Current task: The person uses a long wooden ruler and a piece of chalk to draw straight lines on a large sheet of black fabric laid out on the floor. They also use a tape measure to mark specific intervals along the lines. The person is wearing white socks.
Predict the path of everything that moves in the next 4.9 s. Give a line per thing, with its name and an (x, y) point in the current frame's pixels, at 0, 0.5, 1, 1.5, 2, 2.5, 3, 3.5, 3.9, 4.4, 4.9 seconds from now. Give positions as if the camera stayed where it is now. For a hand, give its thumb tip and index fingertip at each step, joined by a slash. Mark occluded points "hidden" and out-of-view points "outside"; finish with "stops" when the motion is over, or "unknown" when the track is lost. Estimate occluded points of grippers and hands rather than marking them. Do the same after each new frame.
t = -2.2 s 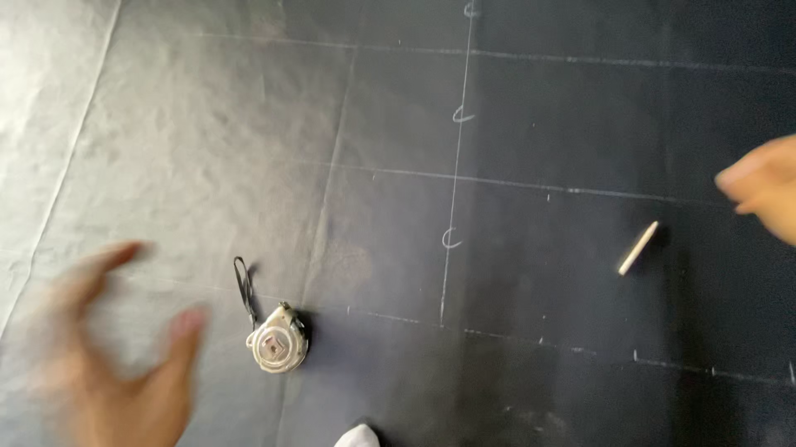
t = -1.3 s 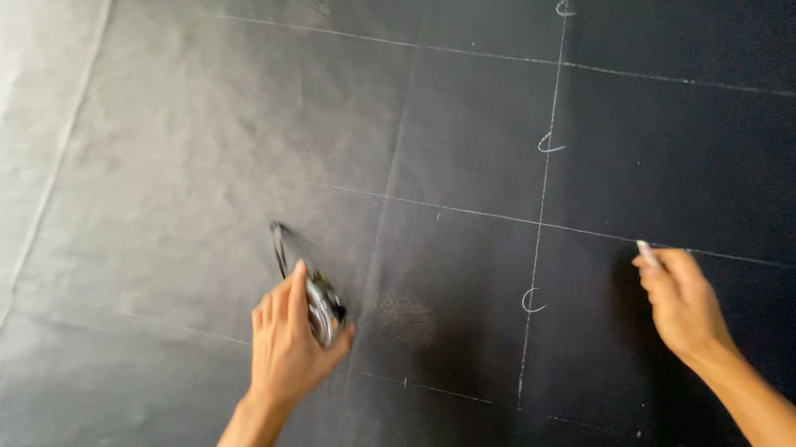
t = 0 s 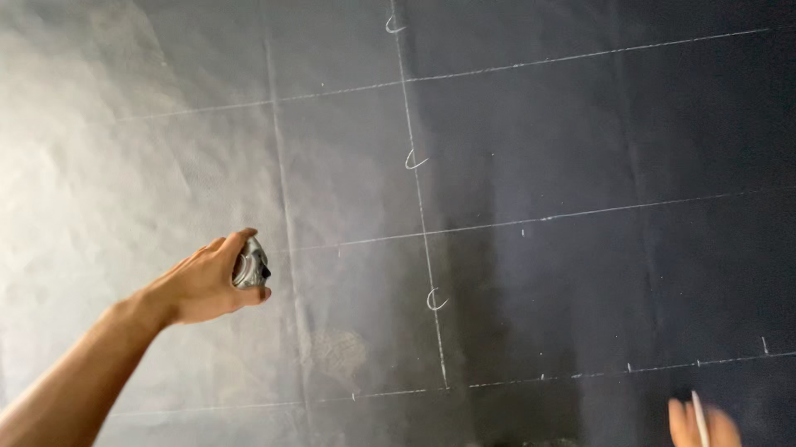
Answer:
silver tape measure: (250, 263) (304, 238) (315, 221) (302, 209) (287, 212) stops
white chalk pencil: (700, 418) (544, 220) (548, 238) (591, 276) outside (576, 384) outside outside (583, 415) outside outside
long wooden ruler: hidden hidden hidden hidden outside outside (527, 385) (519, 260) (578, 227) (511, 273) (511, 282)
left hand: (267, 295)/(249, 231) (331, 267)/(310, 213) (336, 247)/(316, 194) (312, 239)/(304, 176) (359, 255)/(365, 197) (514, 357)/(523, 314) (532, 298)/(531, 243) (536, 266)/(531, 260) (586, 274)/(572, 283) (523, 298)/(507, 253) (517, 290)/(505, 246)
right hand: (673, 373)/(671, 362) (540, 227)/(538, 220) (543, 236)/(539, 227) (598, 292)/(590, 283) outside (553, 365)/(577, 354) outside (672, 374)/(702, 347) (557, 388)/(579, 355) outside/(561, 422) outside/(551, 427)

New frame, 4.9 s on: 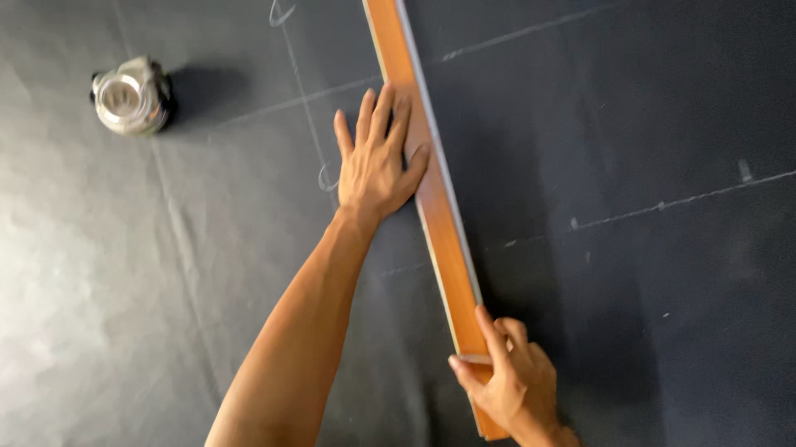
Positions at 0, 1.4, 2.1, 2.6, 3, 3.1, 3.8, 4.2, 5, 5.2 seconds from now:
white chalk pencil: (476, 360) (477, 368) (492, 249) (475, 258) (422, 72) (427, 77) (488, 262) (455, 199) (518, 262) (468, 290)
long wooden ruler: (415, 137) (425, 157) (427, 170) (425, 162) (429, 185) (433, 187) (434, 193) (429, 186) (432, 183) (425, 165)
left hand: (429, 150)/(405, 96) (444, 154)/(413, 91) (444, 151)/(414, 91) (445, 157)/(412, 94) (432, 147)/(413, 94) (433, 147)/(414, 94) (435, 143)/(415, 91) (430, 141)/(406, 89) (444, 147)/(409, 85) (438, 157)/(403, 91)
right hand: (454, 360)/(486, 307) (455, 362)/(485, 307) (495, 265)/(494, 241) (475, 268)/(477, 255) (425, 86)/(430, 84) (429, 90)/(435, 91) (490, 283)/(495, 267) (459, 213)/(461, 206) (510, 286)/(514, 274) (444, 310)/(477, 275)

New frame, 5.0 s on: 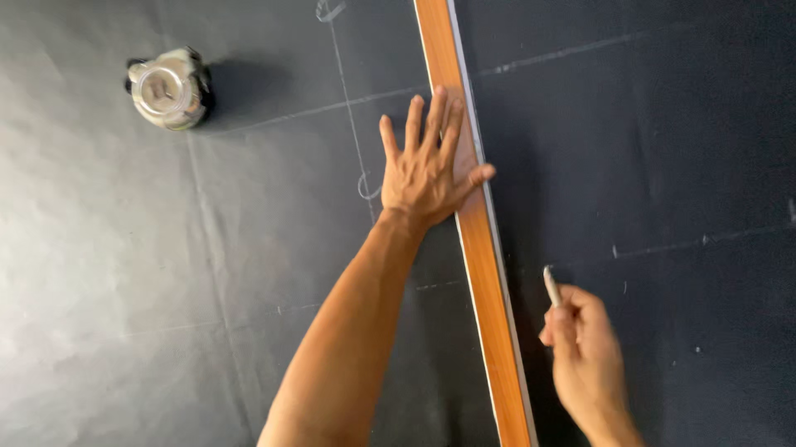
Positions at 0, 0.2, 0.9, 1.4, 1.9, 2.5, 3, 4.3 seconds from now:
silver tape measure: (170, 91) (170, 91) (174, 93) (45, 169) stops
white chalk pencil: (553, 292) (499, 316) (281, 385) (264, 389) (263, 404) (267, 406) (268, 408) (296, 319)
long wooden ruler: (473, 205) (467, 186) (267, 201) (261, 245) (253, 263) (253, 262) (257, 271) (266, 263)
left hand: (489, 169)/(459, 103) (482, 179)/(452, 110) (204, 126)/(164, 58) (219, 219)/(188, 156) (243, 213)/(226, 156) (260, 218)/(239, 156) stops
right hand: (545, 317)/(548, 303) (473, 334)/(508, 300) (287, 407)/(287, 340) (265, 408)/(275, 349) (266, 419)/(271, 361) (266, 421)/(273, 362) (266, 423)/(275, 366) (292, 339)/(307, 313)

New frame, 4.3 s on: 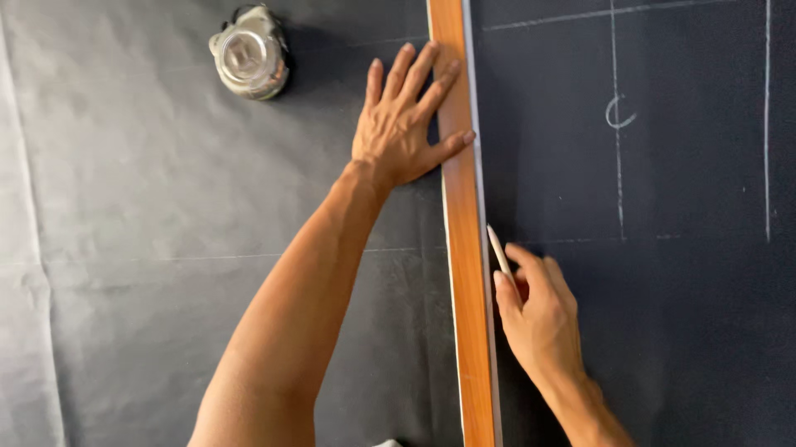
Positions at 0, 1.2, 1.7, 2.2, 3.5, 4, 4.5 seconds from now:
white chalk pencil: (501, 256) (552, 239) (472, 304) (468, 303) (454, 266) (456, 281) (446, 288)
long wooden ruler: (463, 192) (462, 171) (456, 122) (456, 130) (445, 25) (452, 65) (450, 13)
left hand: (473, 140)/(454, 67) (476, 145)/(457, 71) (473, 128)/(452, 53) (467, 84)/(449, 12) (458, 6)/outside (458, 6)/outside (460, 12)/outside
right hand: (500, 276)/(512, 250) (553, 269)/(564, 229) (450, 329)/(481, 269) (448, 324)/(481, 269) (451, 279)/(473, 232) (453, 287)/(470, 239) (460, 271)/(471, 244)

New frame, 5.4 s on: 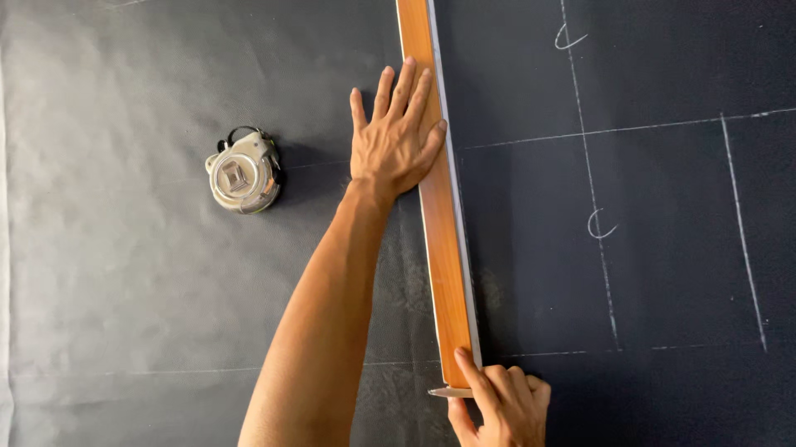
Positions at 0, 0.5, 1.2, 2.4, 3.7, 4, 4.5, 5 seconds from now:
white chalk pencil: (453, 392) (450, 393) (486, 244) (461, 168) (480, 251) (450, 101) outside outside
long wooden ruler: (435, 155) (435, 176) (434, 178) (437, 152) (435, 154) (433, 125) (414, 41) outside
right hand: (451, 398)/(466, 352) (448, 398)/(460, 351) (486, 269)/(497, 246) (461, 185)/(465, 166) (481, 268)/(485, 243) (452, 119)/(455, 99) outside outside

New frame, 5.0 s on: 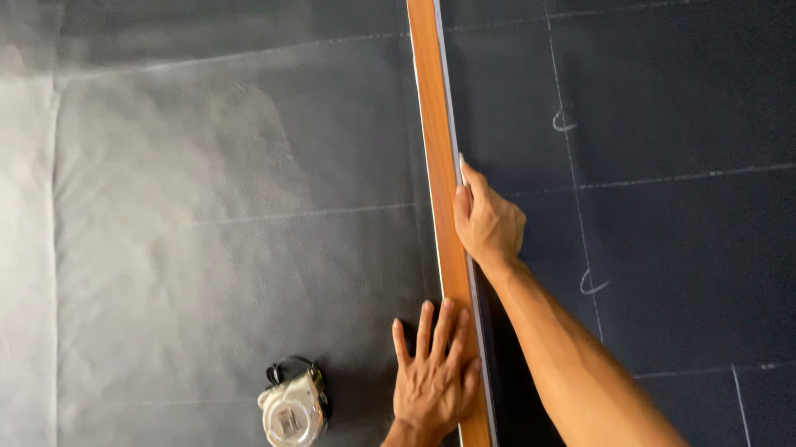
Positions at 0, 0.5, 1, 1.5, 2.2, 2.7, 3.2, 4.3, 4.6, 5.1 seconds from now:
white chalk pencil: (464, 171) (468, 175) (447, 40) (489, 168) (508, 99) (481, 58) (451, 48) outside outside outside
long wooden ruler: (448, 205) (450, 189) (442, 163) (445, 162) (432, 127) (432, 97) (431, 85) (429, 53) stops
left hand: (476, 361)/(460, 310) (439, 78)/(427, 39) (436, 72)/(424, 37) (440, 76)/(424, 39) outside outside outside stops
right hand: (461, 185)/(465, 163) (465, 192)/(469, 170) (446, 63)/(449, 40) (490, 184)/(497, 163) (506, 114)/(514, 104) (480, 72)/(487, 60) (449, 57)/(453, 51) outside outside outside

